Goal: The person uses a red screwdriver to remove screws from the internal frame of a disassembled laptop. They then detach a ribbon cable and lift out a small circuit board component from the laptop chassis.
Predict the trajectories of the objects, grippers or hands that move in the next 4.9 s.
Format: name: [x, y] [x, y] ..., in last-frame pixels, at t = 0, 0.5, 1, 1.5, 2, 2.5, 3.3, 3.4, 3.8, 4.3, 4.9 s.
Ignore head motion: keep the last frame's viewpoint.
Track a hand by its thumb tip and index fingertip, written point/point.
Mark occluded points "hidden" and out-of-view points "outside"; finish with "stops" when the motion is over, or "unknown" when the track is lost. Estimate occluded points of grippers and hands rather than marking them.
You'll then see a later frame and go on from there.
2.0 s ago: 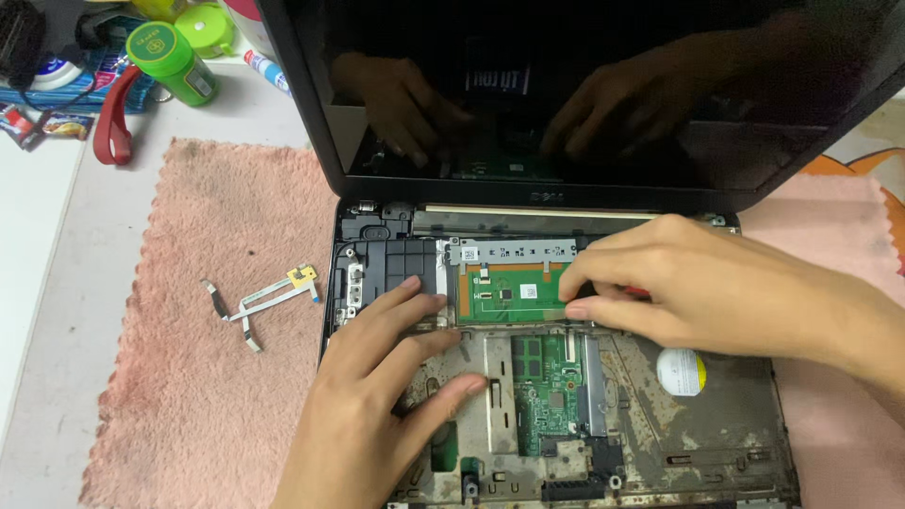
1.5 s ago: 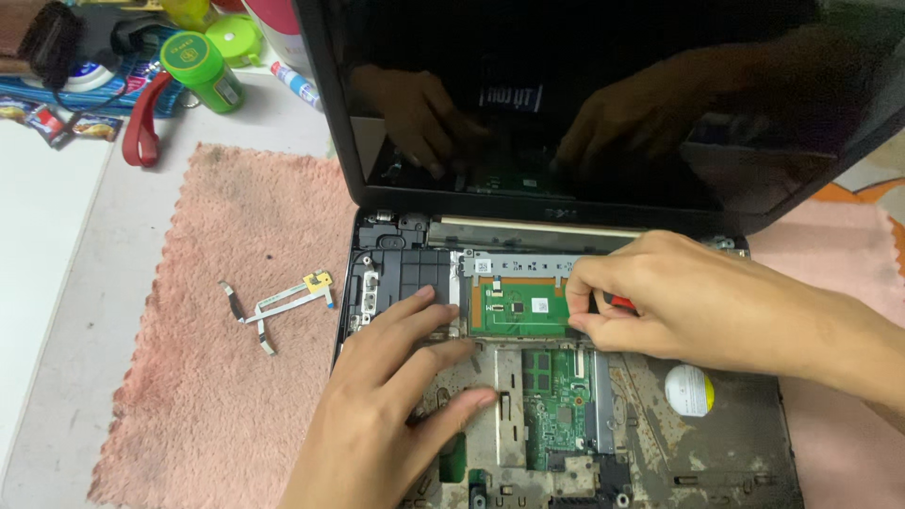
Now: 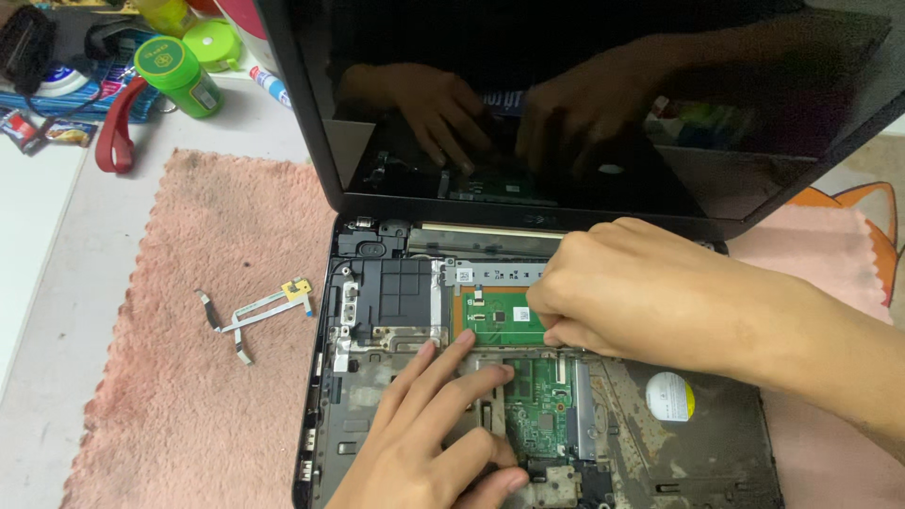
red screwdriver: hidden hidden hidden hidden [597, 311] [591, 390] [506, 409] [510, 402] [578, 300] [453, 235] [436, 241]
small flat black rectangular piece: hidden hidden hidden hidden hidden hidden [385, 434] [365, 455] [288, 420] [225, 392] [225, 392]
left hand: [527, 469]/[486, 464] [527, 468]/[493, 460] [525, 470]/[484, 462] [518, 460]/[498, 452] [441, 414]/[470, 399] [422, 406]/[442, 392] [377, 472]/[399, 456] [353, 457]/[372, 458] [210, 411]/[217, 428] [206, 378]/[223, 376] [372, 390]/[354, 341]
right hand: [554, 338]/[591, 326] [570, 335]/[589, 343] [554, 330]/[589, 333] [556, 327]/[552, 321] [559, 334]/[568, 333] [480, 415]/[480, 402] [413, 427]/[411, 414] [425, 426]/[416, 390] [572, 321]/[558, 206] [440, 255]/[436, 204] [429, 261]/[412, 212]

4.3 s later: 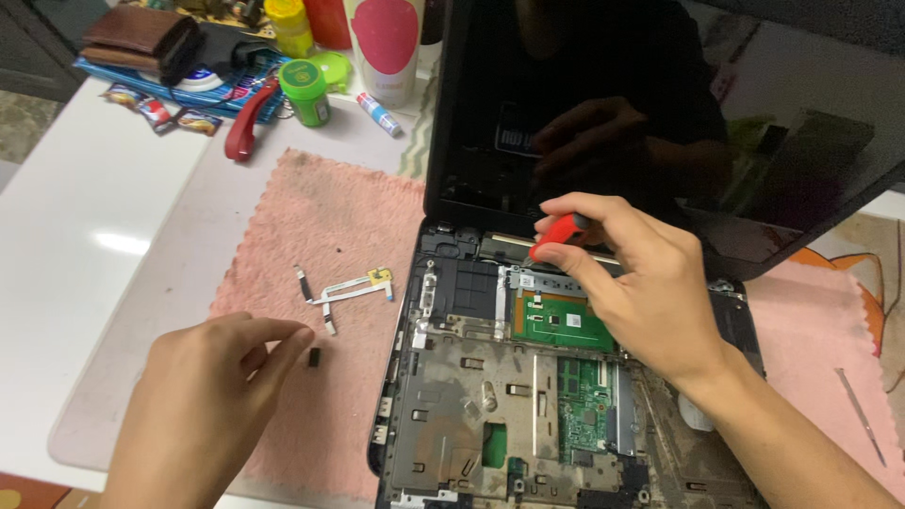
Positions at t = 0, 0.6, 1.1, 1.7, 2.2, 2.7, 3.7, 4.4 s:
red screwdriver: [554, 236] [536, 241] [543, 240] [543, 236] hidden hidden [518, 239] hidden
left hand: [302, 342]/[310, 346] [460, 363]/[450, 318] [489, 361]/[485, 326] [485, 359]/[484, 330] stops
right hand: [541, 251]/[544, 211] [527, 257]/[521, 215] [534, 256]/[530, 208] [542, 252]/[535, 229] [502, 245]/[548, 240] [507, 274]/[520, 255] [518, 262]/[523, 246] [496, 263]/[545, 241]

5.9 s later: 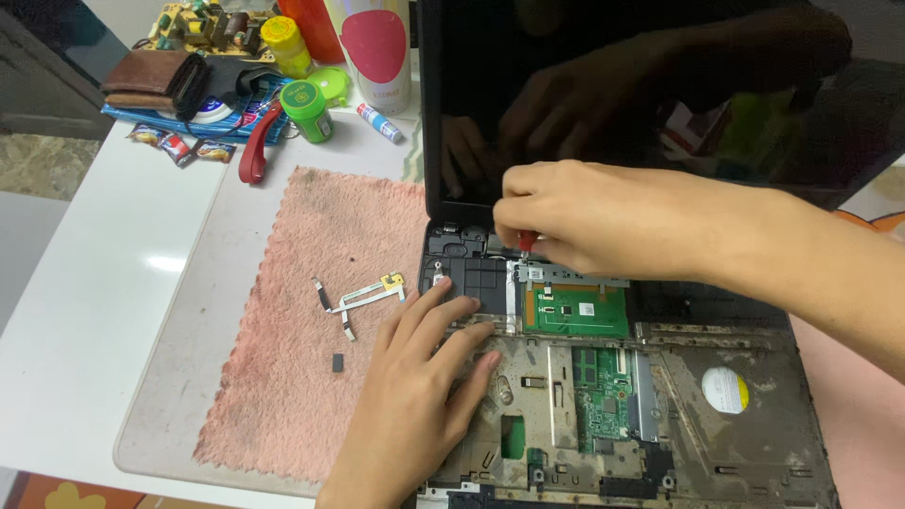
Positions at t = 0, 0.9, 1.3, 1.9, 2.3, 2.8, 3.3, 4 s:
red screwdriver: [526, 242] [613, 239] [657, 258] [659, 259] [653, 254] [683, 239] [671, 245] [646, 256]
tiny black screw: [525, 260] hidden hidden hidden hidden hidden [358, 256] [358, 256]
left hand: [494, 359]/[491, 330] [526, 260]/[522, 264] [528, 262]/[519, 274] [521, 259]/[514, 263] [481, 250]/[472, 255] [347, 261]/[352, 260] [523, 360]/[496, 283] [593, 352]/[584, 296]
right hand: [529, 254]/[521, 248] [611, 259]/[598, 257] [656, 271]/[652, 270] [658, 270]/[652, 269] [621, 269]/[673, 259] [640, 260]/[647, 255] [630, 263]/[667, 267] [659, 265]/[630, 259]

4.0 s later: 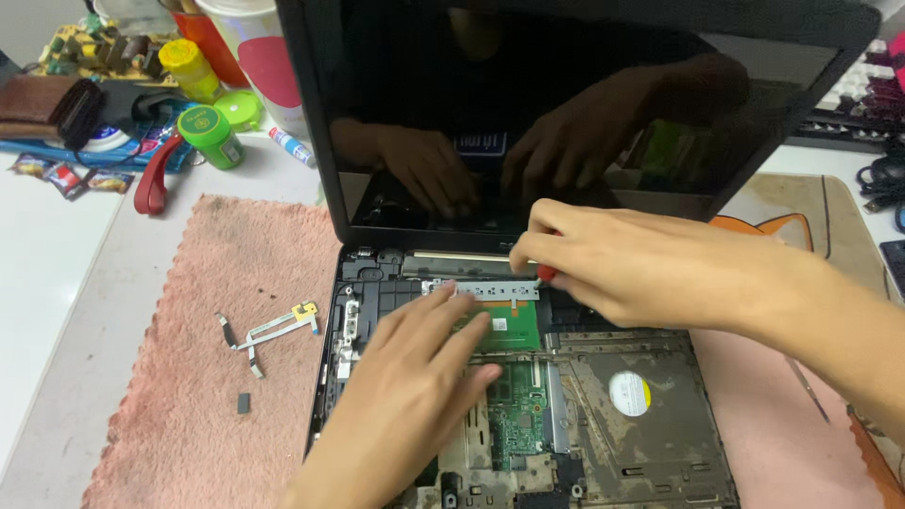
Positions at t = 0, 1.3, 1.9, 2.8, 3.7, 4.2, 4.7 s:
red screwdriver: [546, 273] hidden hidden [610, 274] [652, 294] stops
left hand: [497, 372]/[486, 316] [534, 338]/[521, 297] [521, 311]/[506, 320] [536, 293]/[539, 295] [533, 294]/[522, 299] [284, 290]/[285, 285] [336, 282]/[344, 280]
right hand: [557, 280]/[532, 276] [544, 278]/[557, 275] [549, 290]/[565, 279] [634, 289]/[619, 293] [629, 300]/[633, 297] [648, 300]/[652, 285] [669, 289]/[655, 277]

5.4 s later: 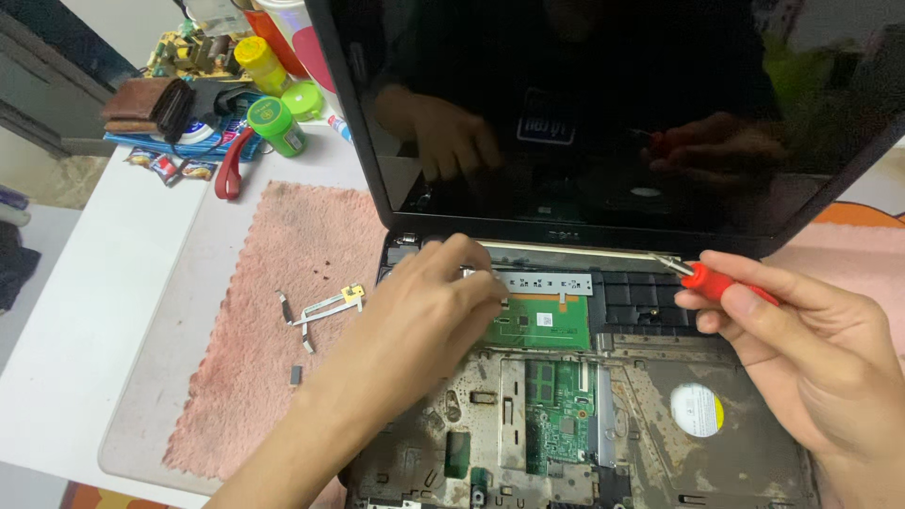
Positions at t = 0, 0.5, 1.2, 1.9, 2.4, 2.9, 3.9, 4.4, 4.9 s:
red screwdriver: [711, 283] [707, 304] [582, 298] [568, 287] [614, 301] [685, 352] [750, 427] [732, 431] [695, 424]
green touchpad circuit board: [539, 322] [539, 322] [539, 322] [539, 322] [493, 325] [525, 321] [534, 322] [520, 324] [514, 319]
perforated silver metal bracket: [543, 284] [543, 284] [529, 281] [539, 281] [581, 266] [630, 298] [676, 346] [668, 348] [646, 343]
left hand: [498, 307]/[498, 298] [493, 306]/[483, 312] [455, 307]/[452, 296] [413, 322]/[409, 318] [474, 318]/[462, 298] [504, 331]/[497, 296] [499, 304]/[487, 305] [474, 291]/[482, 298] [478, 282]/[486, 284]
right hand: [737, 305]/[713, 257] [735, 322]/[721, 297] [549, 313]/[532, 278] [553, 305]/[555, 282] [582, 312]/[566, 262] [623, 339]/[625, 312] [680, 398]/[684, 369] [662, 402]/[666, 373] [626, 394]/[633, 359]

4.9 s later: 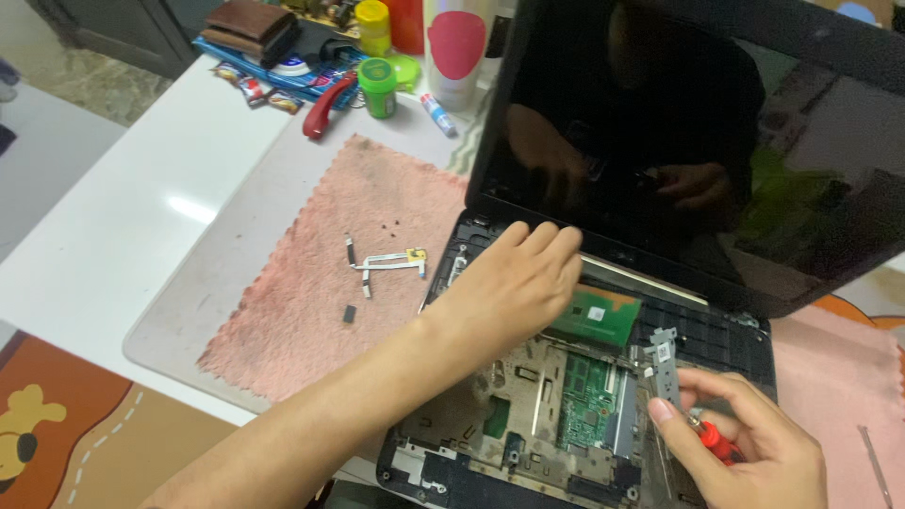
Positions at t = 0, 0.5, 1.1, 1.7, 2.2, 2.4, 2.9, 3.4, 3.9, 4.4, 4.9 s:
red screwdriver: [713, 440] [699, 434] [708, 444] [768, 448] [794, 480] [861, 474] outside outside outside [824, 420] [665, 365]
green touchpad circuit board: [591, 314] [577, 298] [578, 293] [637, 295] [684, 395] [707, 388] [824, 390] [832, 393] outside [730, 376] [593, 349]
perforated silver metal bracket: [665, 370] [649, 366] [659, 372] [735, 409] [745, 428] [791, 408] outside outside outside [783, 385] [630, 342]
laptop palmrest frame with metal plate: [580, 396] [580, 396] [580, 396] [580, 396] [580, 396] [580, 396] [585, 397] [584, 388] [602, 405] [258, 332] [157, 249]
left hand: [550, 278]/[555, 281] [555, 296]/[537, 277] [553, 295]/[551, 269] [617, 318]/[621, 281] [692, 442]/[677, 418] [684, 432]/[679, 374] [586, 368]/[608, 323] [595, 364]/[626, 304] [593, 359]/[637, 300] [164, 310]/[72, 227] [97, 220]/[13, 180]
right hand: [655, 404]/[666, 377] [645, 404]/[659, 376] [652, 411]/[665, 392] [723, 408]/[715, 372] [730, 434]/[742, 436] [774, 430]/[805, 424] [899, 421]/outside outside outside unknown

